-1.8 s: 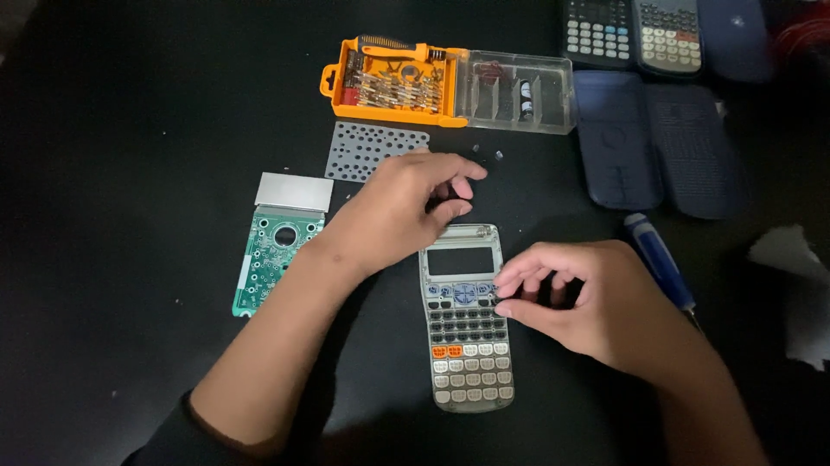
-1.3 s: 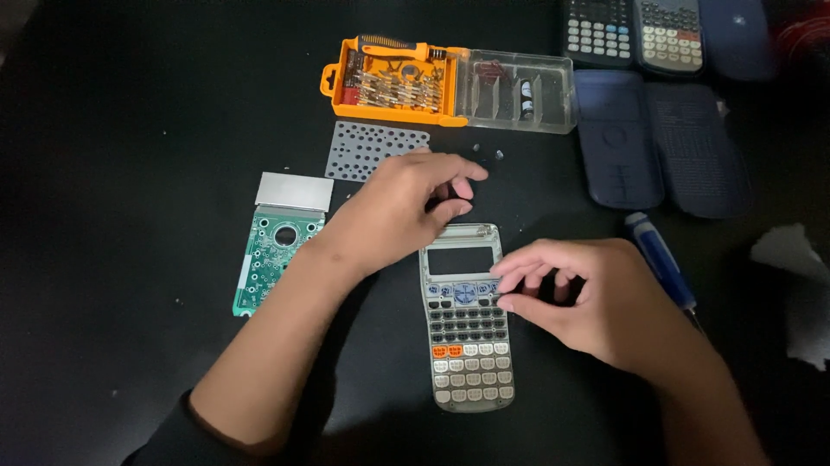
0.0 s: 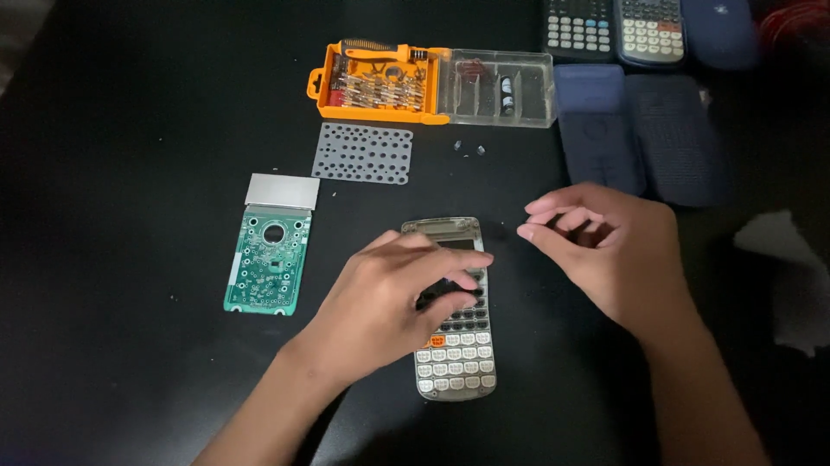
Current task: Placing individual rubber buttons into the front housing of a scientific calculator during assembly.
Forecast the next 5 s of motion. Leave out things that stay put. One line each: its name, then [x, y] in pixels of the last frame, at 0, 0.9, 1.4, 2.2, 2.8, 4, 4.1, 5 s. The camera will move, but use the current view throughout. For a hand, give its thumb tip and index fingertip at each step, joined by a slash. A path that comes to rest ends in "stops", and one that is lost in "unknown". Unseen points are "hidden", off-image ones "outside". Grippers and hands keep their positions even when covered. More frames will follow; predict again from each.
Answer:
small gray-blue button: [456, 145] [456, 145] [456, 145] [490, 174] [514, 194] [468, 249] [462, 254] [428, 281]
small gray-blue button: [480, 150] [480, 150] [480, 150] hidden hidden hidden hidden [501, 206]
left hand: [472, 304]/[487, 264] [471, 297]/[491, 269] [465, 268]/[475, 250] [422, 221]/[434, 222] [438, 230]/[447, 217] [466, 274]/[459, 242] [472, 279]/[457, 245] [431, 311]/[424, 287]
right hand: [524, 233]/[531, 219] [545, 214]/[545, 201] [482, 159]/[493, 128] [470, 157]/[465, 149] [524, 196]/[543, 186] [481, 257]/[466, 231] [495, 244]/[483, 223] [513, 223]/[516, 196]

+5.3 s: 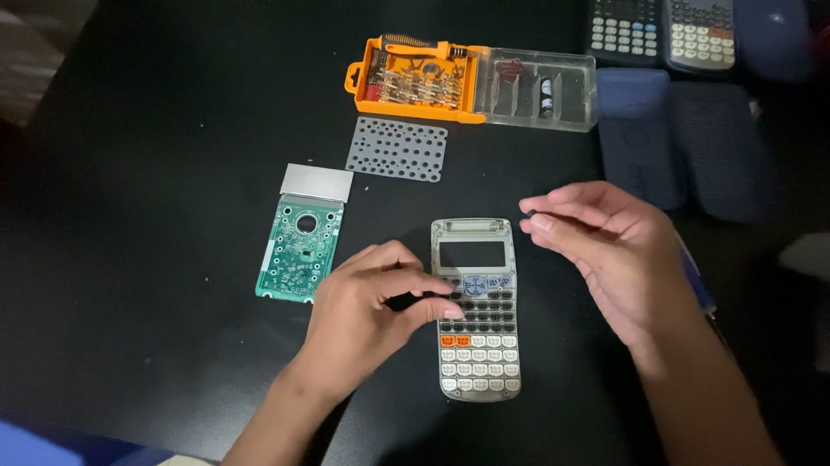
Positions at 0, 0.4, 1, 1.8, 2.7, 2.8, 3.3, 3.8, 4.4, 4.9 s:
small gray-blue button: [530, 214] [532, 214] [516, 236] [495, 303] [488, 287] [487, 285] [483, 276] [456, 280] hidden hidden
left hand: [459, 314]/[454, 288] [445, 297]/[449, 267] [437, 288]/[441, 250] [483, 316]/[484, 291] [468, 296]/[489, 284] [468, 294]/[489, 282] [471, 288]/[470, 272] [450, 293]/[451, 275] [457, 294]/[457, 277] [496, 369]/[470, 224]
right hand: [540, 228]/[545, 203] [541, 226]/[545, 203] [524, 254]/[533, 225] [487, 332]/[508, 282] [486, 318]/[512, 274] [484, 316]/[510, 272] [490, 290]/[505, 256] [551, 216]/[568, 199] [548, 214]/[562, 202] [537, 204]/[549, 199]

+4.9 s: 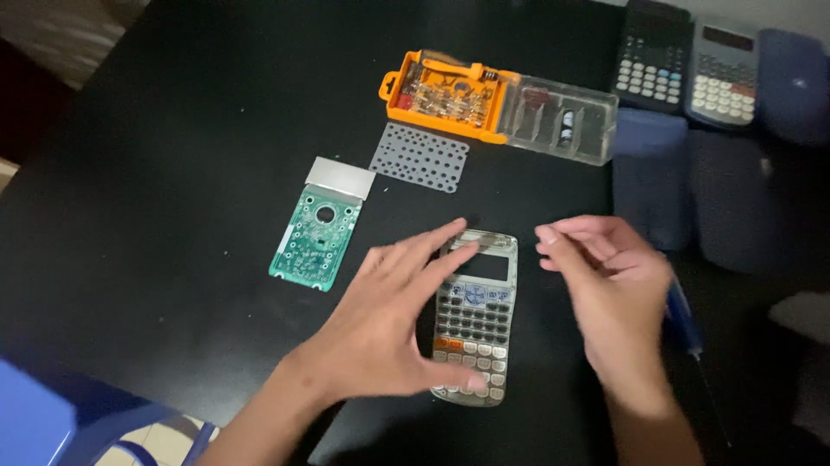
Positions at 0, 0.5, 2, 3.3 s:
calculator front housing: [475, 318] [474, 317] [485, 300] [474, 307]
left hand: [481, 386]/[475, 246] [464, 420]/[431, 266] [432, 356]/[448, 328] [450, 379]/[416, 269]
right hand: [542, 235]/[554, 232] [517, 253]/[511, 229] [533, 253]/[539, 241] [520, 262]/[516, 244]

